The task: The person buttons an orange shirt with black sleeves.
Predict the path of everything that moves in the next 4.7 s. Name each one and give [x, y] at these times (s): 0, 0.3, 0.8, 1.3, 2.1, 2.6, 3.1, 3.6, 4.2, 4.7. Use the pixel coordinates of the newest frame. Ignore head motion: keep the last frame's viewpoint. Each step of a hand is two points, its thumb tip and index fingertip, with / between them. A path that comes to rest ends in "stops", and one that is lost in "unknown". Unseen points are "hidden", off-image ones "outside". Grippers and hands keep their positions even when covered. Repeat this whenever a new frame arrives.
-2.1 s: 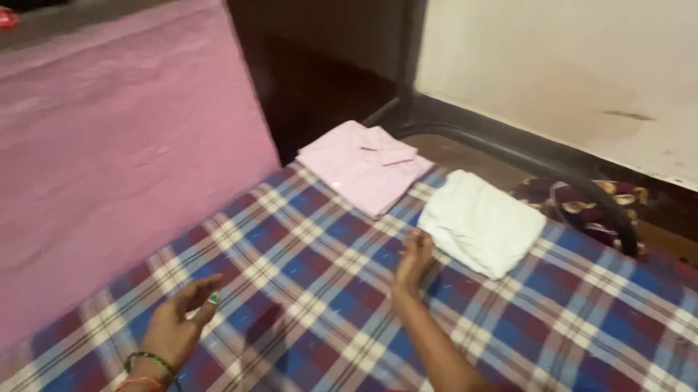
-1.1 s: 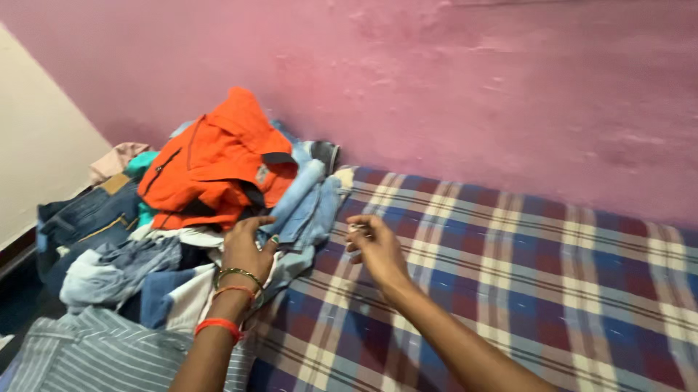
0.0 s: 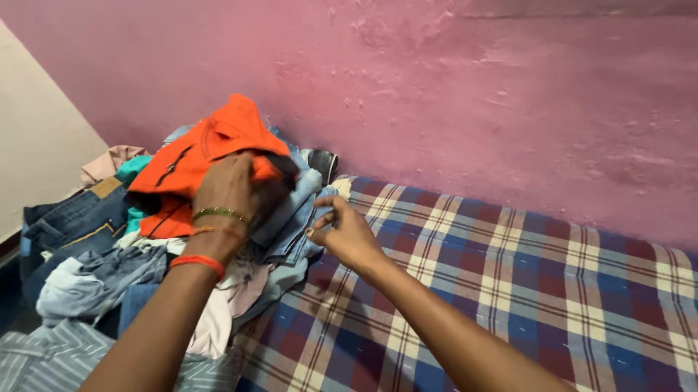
orange shirt with black sleeves: [213, 158] [252, 180] [526, 222] outside outside outside outside outside outside outside
left hand: [248, 183]/[247, 170] [365, 105]/[354, 92] unknown
right hand: [310, 232]/[311, 210] [326, 177]/[343, 136] unknown

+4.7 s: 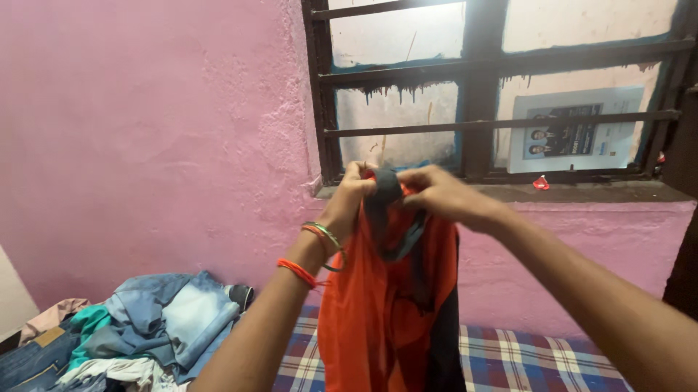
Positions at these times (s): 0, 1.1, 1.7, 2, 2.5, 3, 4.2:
orange shirt with black sleeves: [387, 294] [401, 287] [396, 305] [398, 299] [411, 288] [417, 266] [453, 221]
left hand: [377, 181]/[381, 165] [299, 184]/[283, 202] [302, 197]/[300, 192] [282, 178]/[281, 179] [321, 206]/[312, 191] [308, 158]/[301, 157] [333, 124]/[323, 126]
right hand: [398, 205]/[379, 189] [481, 198]/[472, 172] [539, 238]/[481, 191] [521, 220]/[491, 189] [533, 150]/[526, 148] [569, 145]/[562, 148] [555, 112]/[582, 105]

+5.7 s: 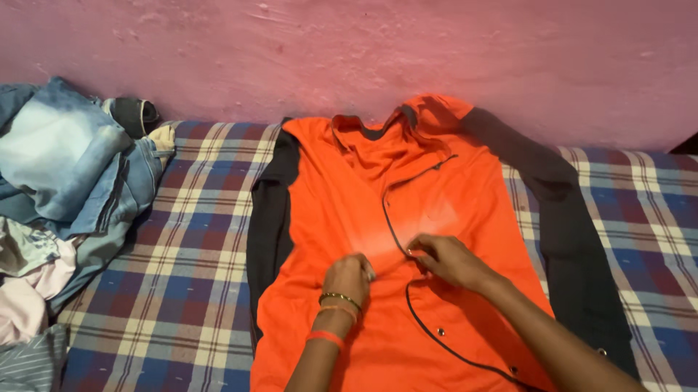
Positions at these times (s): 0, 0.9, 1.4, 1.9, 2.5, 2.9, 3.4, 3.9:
orange shirt with black sleeves: [409, 250] [415, 256] [412, 264] [419, 266] [412, 271] [407, 270] stops
left hand: [361, 271]/[364, 274] [394, 249]/[390, 237] [403, 252]/[398, 246] [409, 253]/[406, 249] [387, 240]/[387, 233] [413, 275]/[415, 262] [407, 284]/[407, 276] [424, 293]/[415, 284]
right hand: [419, 257]/[411, 253] [402, 254]/[409, 245] [415, 247]/[415, 250] [422, 250]/[418, 251] [451, 233]/[451, 225] [428, 289]/[436, 273] [422, 285]/[432, 286] [424, 278]/[426, 290]

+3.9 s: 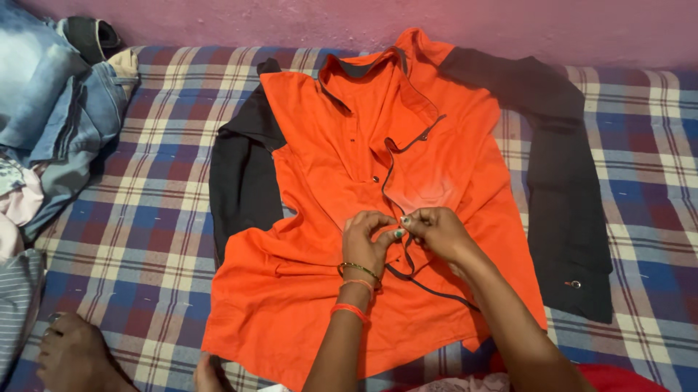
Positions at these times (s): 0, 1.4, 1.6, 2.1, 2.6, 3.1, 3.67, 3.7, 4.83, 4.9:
orange shirt with black sleeves: [382, 212] [378, 205] [380, 205] [380, 207] [376, 208] [377, 207] [381, 206] [382, 206] [377, 198] [378, 199]
left hand: [401, 234]/[392, 225] [364, 152]/[362, 125] [371, 193]/[372, 183] [365, 219]/[379, 182] [382, 212]/[381, 196] [378, 216]/[377, 211] [387, 212]/[386, 209] [387, 212]/[386, 209] [360, 183]/[363, 169] [371, 194]/[374, 182]
right hand: [403, 219]/[404, 232] [415, 184]/[437, 149] [411, 186]/[414, 171] [383, 214]/[396, 195] [395, 209]/[394, 207] [399, 211]/[394, 210] [400, 207]/[398, 207] [400, 207]/[398, 206] [431, 179]/[441, 167] [410, 189]/[412, 182]

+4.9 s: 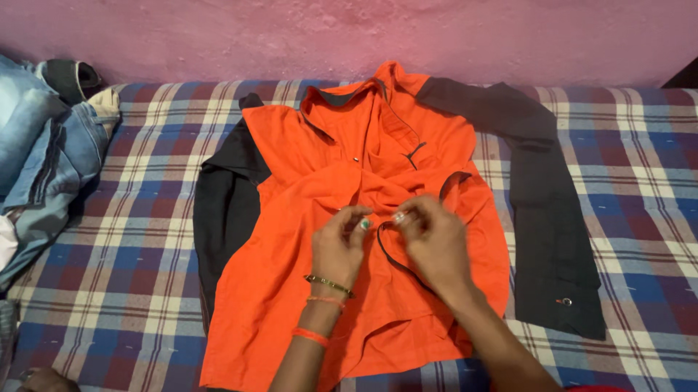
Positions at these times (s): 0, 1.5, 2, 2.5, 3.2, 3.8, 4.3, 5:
orange shirt with black sleeves: [371, 229] [374, 232] [365, 232] [356, 225] [356, 223] [357, 222] [362, 226] [377, 238]
left hand: [364, 225]/[367, 212] [383, 238]/[383, 235] [360, 228]/[370, 220] [349, 225]/[357, 200] [399, 246]/[390, 239] [384, 237]/[383, 237] [394, 235]/[393, 195] [420, 212]/[383, 182]
right hand: [401, 218]/[403, 211] [398, 230]/[403, 239] [414, 216]/[414, 218] [422, 216]/[419, 211] [406, 234]/[411, 240] [425, 223]/[431, 227] [437, 220]/[438, 215] [532, 185]/[516, 176]

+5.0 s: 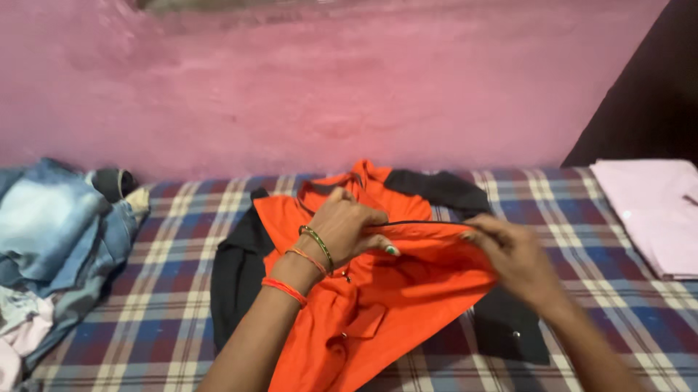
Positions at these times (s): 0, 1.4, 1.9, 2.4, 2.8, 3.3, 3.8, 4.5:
orange shirt with black sleeves: [365, 278] [429, 263] [436, 253] [409, 281] [431, 253] [400, 252] [426, 149] outside
left hand: [394, 255]/[367, 236] [345, 141]/[331, 141] [387, 185]/[356, 181] [413, 136]/[408, 128] [365, 217]/[352, 201] [213, 120]/[229, 106] outside unknown
right hand: [472, 233]/[462, 228] [552, 131]/[552, 107] [540, 78]/[529, 76] [412, 174]/[404, 116] [532, 24]/[544, 21] [548, 100]/[531, 72] outside unknown

